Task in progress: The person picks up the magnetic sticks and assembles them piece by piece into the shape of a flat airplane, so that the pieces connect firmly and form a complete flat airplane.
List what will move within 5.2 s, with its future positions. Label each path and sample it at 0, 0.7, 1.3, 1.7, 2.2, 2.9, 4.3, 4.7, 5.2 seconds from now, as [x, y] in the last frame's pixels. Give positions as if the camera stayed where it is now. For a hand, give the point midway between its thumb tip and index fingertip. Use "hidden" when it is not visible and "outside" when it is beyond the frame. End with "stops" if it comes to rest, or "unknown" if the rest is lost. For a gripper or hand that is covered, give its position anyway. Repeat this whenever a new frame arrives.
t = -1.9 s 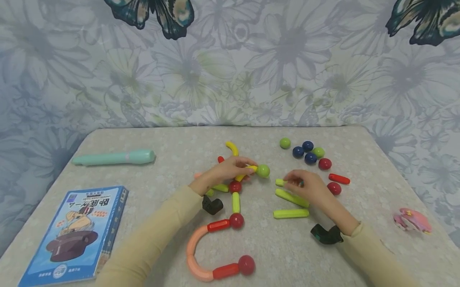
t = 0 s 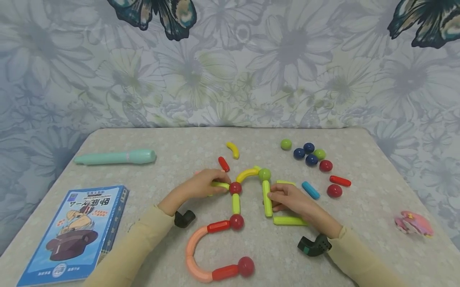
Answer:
magnetic stick and ball assembly: [236, 222] [236, 222] [236, 222] [236, 222] [236, 222] [236, 222] [221, 215] stops
green magnetic ball: [264, 175] [264, 175] [264, 175] [264, 175] [264, 175] [264, 175] [246, 173] [246, 172] [247, 168]
yellow curved magnetic stick: [247, 174] [247, 174] [247, 174] [247, 174] [247, 174] [247, 174] [229, 171] stops
long lime magnetic stick: [267, 199] [267, 200] [267, 201] [266, 201] [267, 201] [267, 201] [250, 192] stops
short lime magnetic stick: [221, 186] [218, 186] [202, 197] [206, 190] [206, 176] [213, 166] [210, 166] [210, 166] hidden
long lime magnetic stick: hidden hidden [198, 184] [203, 181] [203, 170] [207, 160] [195, 160] stops
straight peach magnetic stick: [203, 176] [203, 176] [203, 176] [214, 177] [215, 168] [216, 157] [211, 154] stops
short red magnetic stick: [224, 163] [224, 163] [224, 163] [224, 163] [225, 164] [230, 156] stops
left hand: [223, 188] [219, 188] [195, 187] [204, 185] [204, 172] [214, 158] [214, 217] [217, 204] [239, 165]
right hand: [261, 194] [261, 195] [261, 197] [260, 196] [261, 196] [260, 196] [243, 188] stops

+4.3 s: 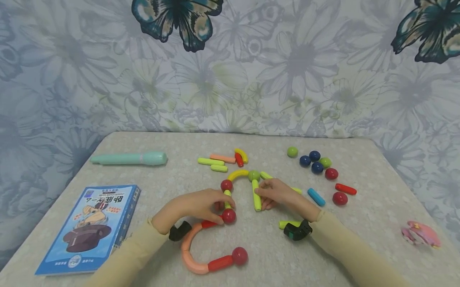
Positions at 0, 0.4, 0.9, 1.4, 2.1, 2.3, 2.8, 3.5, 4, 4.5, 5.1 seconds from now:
red magnetic ball: [340, 199] [340, 199] [340, 199] [340, 199] [340, 199] [340, 199] [336, 198] [332, 198] [259, 222] [260, 213] [263, 213]
left hand: [222, 216] [225, 204] [247, 169] [250, 174] [249, 174] [249, 174] [249, 177] [248, 177] [248, 176] stops
right hand: [250, 191] [250, 191] [250, 188] [251, 188] [250, 190] [250, 190] [288, 181] [317, 200] [253, 215] [254, 209] [255, 207]

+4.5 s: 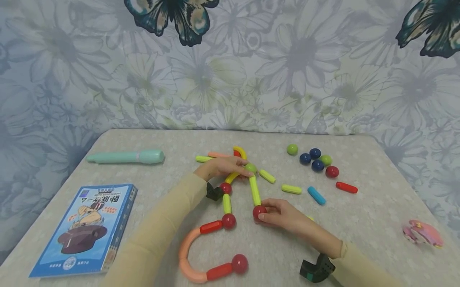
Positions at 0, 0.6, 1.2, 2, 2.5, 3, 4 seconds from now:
short lime magnetic stick: [267, 176] [267, 176] [267, 176] [266, 176] [270, 174] [245, 213] [245, 216]
left hand: [246, 175] [246, 172] [223, 220] stops
right hand: [253, 209] [254, 207] [250, 212] [266, 175] [267, 177] [242, 211] [243, 216]

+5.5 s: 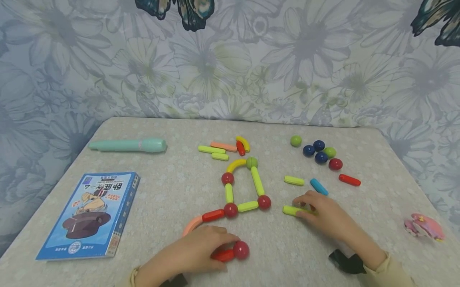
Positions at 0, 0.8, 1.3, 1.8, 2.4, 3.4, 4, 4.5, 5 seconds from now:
magnetic stick and ball assembly: [231, 210] [230, 210] [231, 210] [236, 201] [246, 190] stops
green magnetic ball: [252, 163] [252, 163] [252, 163] [261, 159] [273, 152] stops
yellow curved magnetic stick: [236, 164] [236, 164] [236, 164] [245, 159] [258, 151] stops
long lime magnetic stick: [257, 182] [257, 182] [257, 181] [265, 176] [275, 170] stops
red magnetic ball: [264, 203] [264, 203] [263, 203] [270, 197] [279, 189] stops
short lime magnetic stick: [247, 206] [247, 206] [247, 207] [253, 199] [263, 189] stops
short lime magnetic stick: [294, 180] [294, 180] [294, 180] [294, 180] hidden [285, 206] [251, 254] [249, 247] [246, 248]
left hand: [228, 256] [230, 248] [206, 220] [211, 207] [223, 194] [235, 234] [236, 228] [239, 230] [240, 228]
right hand: [289, 207] [285, 177] [254, 204] [260, 199] [275, 184] [279, 208] [245, 253] [242, 246] [247, 244]

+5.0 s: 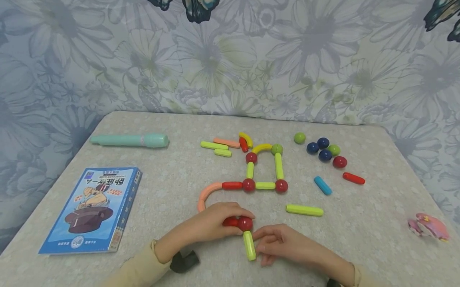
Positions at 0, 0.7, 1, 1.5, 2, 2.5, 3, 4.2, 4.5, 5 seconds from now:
red magnetic ball: [340, 162] [340, 162] [340, 162] [332, 168] [262, 265] [259, 262] stops
left hand: [243, 225] [243, 224] [243, 224] [242, 223] [243, 221] [243, 220] [246, 243] stops
right hand: [250, 241] [318, 179] [341, 158] [323, 169] [255, 258] [252, 255] [254, 259] [294, 196] [281, 153] [243, 138]

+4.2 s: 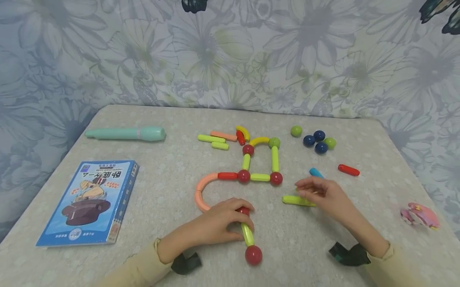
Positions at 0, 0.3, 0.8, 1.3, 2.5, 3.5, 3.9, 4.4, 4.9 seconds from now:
yellow curved magnetic stick: [244, 132] [244, 132] [244, 131] [248, 127] [277, 273] [262, 277] [263, 278] [262, 266] [257, 264]
short lime magnetic stick: [247, 234] [247, 234] [247, 235] [247, 235] [248, 232] [248, 228] [246, 226] [243, 223] [241, 220]
red magnetic ball: [253, 255] [253, 255] [253, 255] [253, 255] [253, 255] [254, 247] [253, 248] [252, 242] [247, 240]
left hand: [244, 234] [244, 233] [243, 232] [243, 233] [244, 230] [244, 230] [251, 251] [249, 245] [218, 202]
right hand: [290, 189] [277, 147] [240, 132] [243, 129] [264, 269] [250, 272] [251, 274] [260, 271] [253, 270]

